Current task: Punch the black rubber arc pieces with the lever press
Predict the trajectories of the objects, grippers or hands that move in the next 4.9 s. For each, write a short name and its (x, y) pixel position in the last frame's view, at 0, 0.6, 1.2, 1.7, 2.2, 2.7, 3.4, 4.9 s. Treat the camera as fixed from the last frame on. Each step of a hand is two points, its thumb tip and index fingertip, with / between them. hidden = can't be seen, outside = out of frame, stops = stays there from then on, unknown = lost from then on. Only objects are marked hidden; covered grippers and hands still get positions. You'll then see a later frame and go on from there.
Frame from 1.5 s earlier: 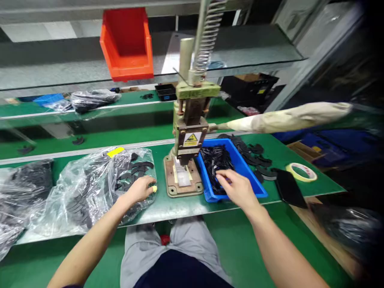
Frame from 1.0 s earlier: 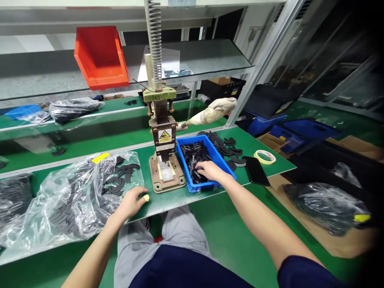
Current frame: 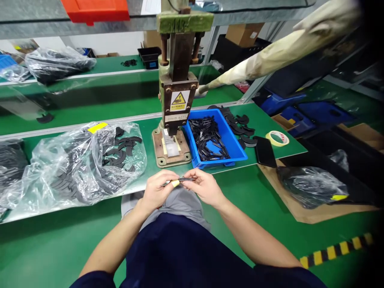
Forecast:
tape-wrapped press lever: (270, 58) (270, 58) (270, 58) (270, 58) (270, 58) (237, 94) (214, 121) (221, 117)
small black plastic strip: (182, 179) (180, 180) (177, 179) (168, 139) (169, 140) (169, 142) hidden hidden
black rubber arc piece: hidden hidden hidden hidden hidden hidden (129, 144) (169, 135)
left hand: (177, 182)/(179, 181) (174, 183)/(175, 181) (172, 180)/(178, 178) (163, 142)/(165, 143) (160, 145)/(169, 142) (161, 146)/(169, 144) (131, 144)/(136, 141) (165, 144)/(160, 142)
right hand: (182, 183)/(183, 179) (179, 184)/(181, 182) (180, 176)/(177, 178) (198, 169)/(194, 176) (245, 126)/(236, 115) unknown

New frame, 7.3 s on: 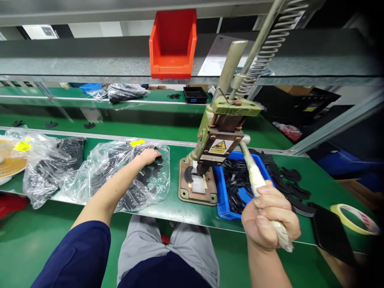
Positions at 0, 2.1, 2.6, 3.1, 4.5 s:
tape-wrapped press lever: (256, 178) hidden (257, 177) (256, 174) (313, 141)
black rubber arc piece: (188, 174) (188, 174) (188, 174) (191, 177) (195, 219)
black rubber arc piece: (157, 161) (196, 168) (196, 172) (196, 171) (193, 219)
left hand: (154, 158)/(160, 157) (194, 174)/(193, 167) (194, 175)/(195, 168) (195, 174)/(194, 167) (190, 215)/(191, 215)

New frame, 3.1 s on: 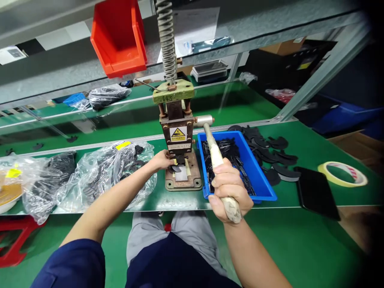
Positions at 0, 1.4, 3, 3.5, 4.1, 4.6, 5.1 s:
tape-wrapped press lever: (216, 154) (248, 111) stops
black rubber arc piece: (176, 168) (169, 209) (119, 141) (108, 139) (98, 137) stops
black rubber arc piece: (173, 162) (157, 210) (115, 142) (106, 140) (98, 137) stops
left hand: (176, 165)/(175, 159) (161, 206)/(165, 205) (121, 147)/(117, 147) unknown
right hand: (208, 194)/(216, 197) (168, 207)/(170, 213) (165, 207)/(162, 205) unknown

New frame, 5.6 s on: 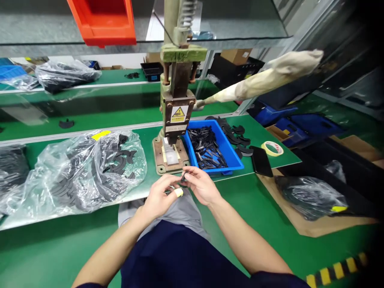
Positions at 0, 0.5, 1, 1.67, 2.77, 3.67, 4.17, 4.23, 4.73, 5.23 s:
tape-wrapped press lever: (258, 84) (258, 84) (258, 84) (258, 84) (223, 115) (211, 136) stops
small black plastic strip: (183, 178) (175, 184) (176, 187) (167, 166) (167, 150) hidden hidden hidden hidden hidden
black rubber arc piece: hidden hidden hidden hidden hidden (122, 163) (124, 158) (123, 158) (126, 157) (143, 152)
left hand: (180, 191)/(181, 182) (176, 187)/(172, 183) (174, 189)/(175, 186) (165, 167)/(166, 168) (160, 155)/(168, 151) (121, 156)/(124, 154) (122, 156)/(127, 151) (123, 155)/(126, 152) (121, 153)/(125, 154) (140, 154)/(145, 146)
right hand: (184, 175)/(184, 171) (178, 186)/(177, 183) (180, 188)/(178, 188) (184, 180)/(181, 178) (252, 134)/(245, 128) (219, 167)/(219, 171) (217, 167)/(218, 169) stops

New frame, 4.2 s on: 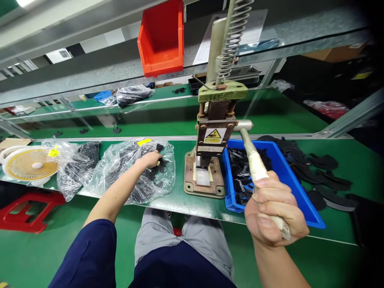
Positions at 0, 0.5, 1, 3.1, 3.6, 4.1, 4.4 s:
black rubber arc piece: (157, 164) (159, 164) (174, 163) (194, 166) stops
left hand: (157, 162)/(160, 159) (156, 160)/(159, 161) (171, 165)/(177, 158) (197, 168)/(191, 165) (203, 165)/(201, 159) (200, 163)/(197, 163) (195, 159)/(195, 163)

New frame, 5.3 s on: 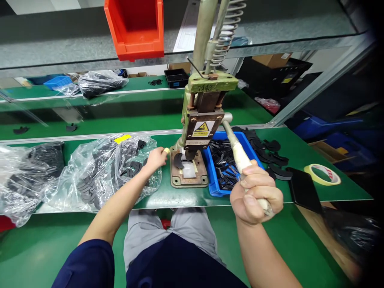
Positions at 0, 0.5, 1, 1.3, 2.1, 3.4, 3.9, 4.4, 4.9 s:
tape-wrapped press lever: (241, 158) (240, 157) (244, 156) (243, 155) (245, 156) (246, 157) (245, 156) (245, 154) (322, 100)
black rubber arc piece: hidden (148, 161) (151, 162) (153, 159) (176, 160) (180, 156) (180, 158) (180, 159) (178, 163)
left hand: (167, 151)/(167, 155) (147, 164)/(146, 162) (147, 168)/(147, 161) (149, 166)/(151, 163) (179, 159)/(175, 154) (185, 160)/(181, 155) unknown

